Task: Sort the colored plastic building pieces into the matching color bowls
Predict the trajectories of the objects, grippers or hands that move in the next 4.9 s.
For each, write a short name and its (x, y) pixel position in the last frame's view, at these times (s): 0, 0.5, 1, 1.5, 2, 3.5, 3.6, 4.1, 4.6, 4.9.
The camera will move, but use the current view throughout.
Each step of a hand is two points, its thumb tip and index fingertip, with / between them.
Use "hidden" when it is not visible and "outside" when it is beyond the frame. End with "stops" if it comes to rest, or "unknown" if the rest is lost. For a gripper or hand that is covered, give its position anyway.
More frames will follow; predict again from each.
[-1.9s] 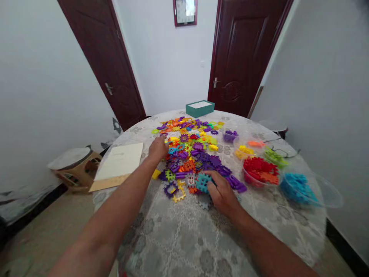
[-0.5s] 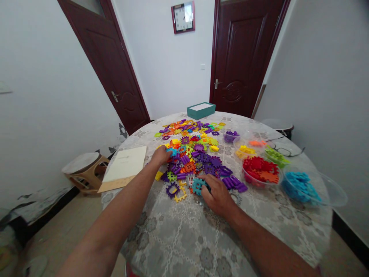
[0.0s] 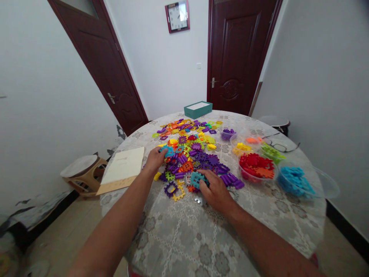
blue square building piece: (197, 180) (203, 167) (205, 168) (205, 170) (205, 171) (314, 163) (332, 164) (323, 174) hidden hidden
blue gear piece: (167, 151) (192, 163) (193, 166) (190, 164) (202, 171) (308, 160) (325, 163) (318, 174) hidden hidden
silver gear piece: (199, 201) (199, 201) (199, 201) (199, 201) (199, 201) (199, 201) (199, 201) (199, 201) (199, 201) (206, 193)
left hand: (169, 149)/(167, 153) (191, 161)/(192, 163) (197, 167)/(195, 170) (190, 166)/(193, 161) (197, 175)/(203, 163) (193, 169)/(194, 164) (192, 169)/(194, 164) (192, 169)/(194, 165) (205, 180)/(205, 167) (214, 199)/(218, 178)
right hand: (202, 181)/(196, 173) (209, 170)/(208, 161) (206, 170)/(205, 161) (206, 170)/(207, 163) (206, 169)/(206, 164) (317, 169)/(323, 155) (334, 171)/(343, 157) (320, 176)/(326, 165) (253, 203)/(248, 189) (227, 202)/(224, 189)

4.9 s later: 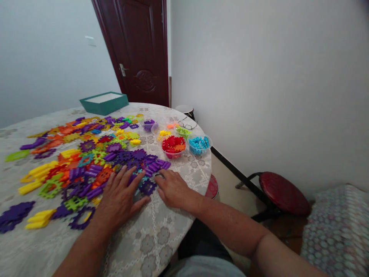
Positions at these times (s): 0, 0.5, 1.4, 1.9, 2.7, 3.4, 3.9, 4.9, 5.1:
silver gear piece: (135, 190) (140, 177) (137, 169) (140, 167) (112, 182) (69, 191) (77, 194) (76, 189) (53, 190)
left hand: (147, 195)/(146, 173) (129, 189)/(127, 172) (131, 188)/(126, 174) (136, 191)/(132, 179) (113, 178)/(112, 181) (75, 182)/(74, 185) (91, 179)/(86, 185) (90, 187)/(83, 170) (68, 188)/(61, 173)
right hand: (158, 189)/(154, 180) (146, 181)/(138, 176) (149, 164)/(143, 166) (147, 160)/(147, 162) (139, 171)/(136, 170) (131, 194)/(127, 192) (130, 182)/(124, 172) (113, 191)/(102, 179) (110, 212)/(99, 202)

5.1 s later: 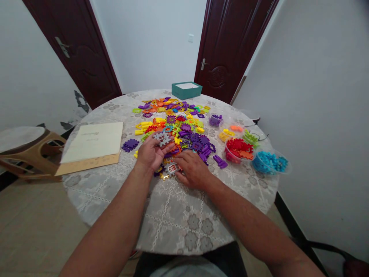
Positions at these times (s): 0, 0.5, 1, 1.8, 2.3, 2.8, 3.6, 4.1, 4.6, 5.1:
silver gear piece: (162, 138) (163, 141) (167, 143) (164, 142) (155, 142) (155, 143) (146, 140) (141, 140) (151, 140) (153, 140)
silver square grid piece: (172, 168) (172, 168) (180, 157) (164, 139) (155, 142) (154, 142) (145, 139) (140, 140) (150, 139) (153, 139)
gold square frame piece: (165, 175) (165, 175) (165, 175) (165, 175) (165, 175) (165, 175) (165, 175) (164, 174) (176, 160) (204, 141)
orange square piece: (179, 165) (179, 165) (179, 165) (179, 165) (179, 165) (189, 168) (194, 167) stops
left hand: (162, 142)/(160, 129) (164, 143)/(161, 130) (169, 144)/(168, 133) (170, 143)/(166, 132) (150, 137)/(154, 133) (149, 137)/(152, 133) (133, 135)/(141, 131) (127, 135)/(135, 132) (148, 141)/(147, 130) (153, 142)/(150, 130)
right hand: (176, 173)/(172, 162) (181, 172)/(175, 167) (185, 159)/(181, 156) (196, 153)/(192, 150) (185, 166)/(180, 157) (191, 174)/(184, 166) (191, 174)/(189, 163) (172, 185)/(168, 179) (177, 170)/(177, 167) (211, 137)/(207, 141)

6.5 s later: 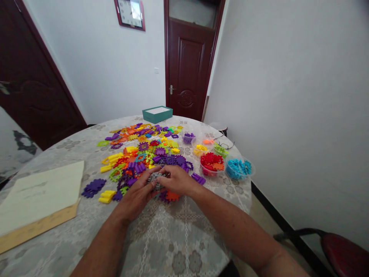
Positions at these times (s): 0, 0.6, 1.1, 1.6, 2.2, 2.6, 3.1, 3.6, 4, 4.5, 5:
silver gear piece: (156, 180) (183, 139) (192, 135) (198, 132) hidden hidden hidden hidden hidden hidden hidden
silver square grid piece: (156, 180) (183, 139) (192, 135) (198, 132) hidden hidden hidden hidden hidden hidden hidden
left hand: (160, 181)/(161, 169) (154, 175)/(153, 172) (149, 179)/(152, 178) (145, 177)/(147, 175) (126, 175)/(129, 171) (144, 180)/(145, 172) (148, 184)/(148, 174) (153, 182)/(154, 175) (156, 182)/(157, 176) (157, 179)/(159, 176) (155, 174)/(152, 169)
right hand: (159, 180)/(157, 179) (186, 138)/(187, 139) unknown

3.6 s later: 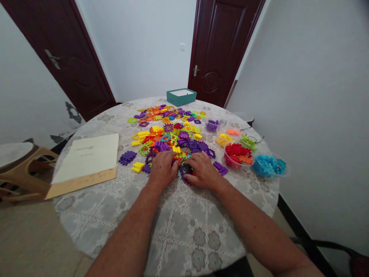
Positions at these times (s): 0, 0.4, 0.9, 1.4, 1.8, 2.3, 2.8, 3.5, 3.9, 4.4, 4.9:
bunch of purple building pieces: hidden hidden (180, 158) (175, 155) (174, 154) (176, 155) (185, 157) (177, 154) (178, 154) (184, 155) (190, 159)
purple ribbed tube piece: hidden hidden hidden hidden hidden (206, 175) (205, 174) (205, 174) (204, 161) (197, 156) (192, 159)
left hand: (177, 162)/(178, 155) (180, 162)/(181, 157) (182, 160)/(183, 157) (180, 155)/(177, 149) (177, 155)/(176, 149) (180, 155)/(177, 150) (184, 159)/(185, 153) (180, 157)/(178, 149) (182, 156)/(178, 151) (186, 160)/(184, 154) (187, 159)/(187, 153)
right hand: (186, 175)/(185, 165) (187, 171)/(186, 160) (192, 159)/(188, 157) (207, 159)/(205, 156) (204, 156)/(202, 153) (205, 151)/(205, 148) (191, 159)/(189, 158) (206, 182)/(201, 173) (202, 167)/(204, 165) (194, 159)/(195, 163) (193, 158)/(192, 157)

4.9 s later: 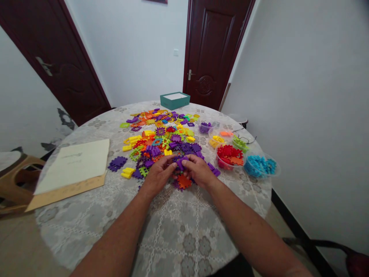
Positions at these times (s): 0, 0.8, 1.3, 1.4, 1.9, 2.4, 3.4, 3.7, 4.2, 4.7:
bunch of purple building pieces: (180, 162) (207, 116) (206, 125) stops
purple ribbed tube piece: (182, 163) (207, 116) hidden hidden hidden hidden hidden hidden hidden hidden
purple ribbed tube piece: (214, 170) (214, 170) (214, 170) (214, 170) (211, 167) (211, 173) (207, 176) (195, 165) (181, 163) (175, 161)
left hand: (177, 163)/(178, 157) (173, 165)/(177, 163) (173, 165)/(176, 163) (174, 165)/(177, 163) (175, 165)/(177, 162) (175, 165)/(178, 163) (185, 175)/(188, 173) (188, 176)/(188, 161) (180, 166)/(180, 156) (180, 163)/(178, 154)
right hand: (183, 162)/(182, 161) (207, 119)/(208, 117) (211, 117)/(209, 114) (210, 117)/(208, 116) (217, 174)/(210, 163) (209, 181)/(208, 171) (206, 178)/(208, 175) (192, 170)/(190, 162) (183, 170)/(177, 157) (195, 164)/(189, 151)

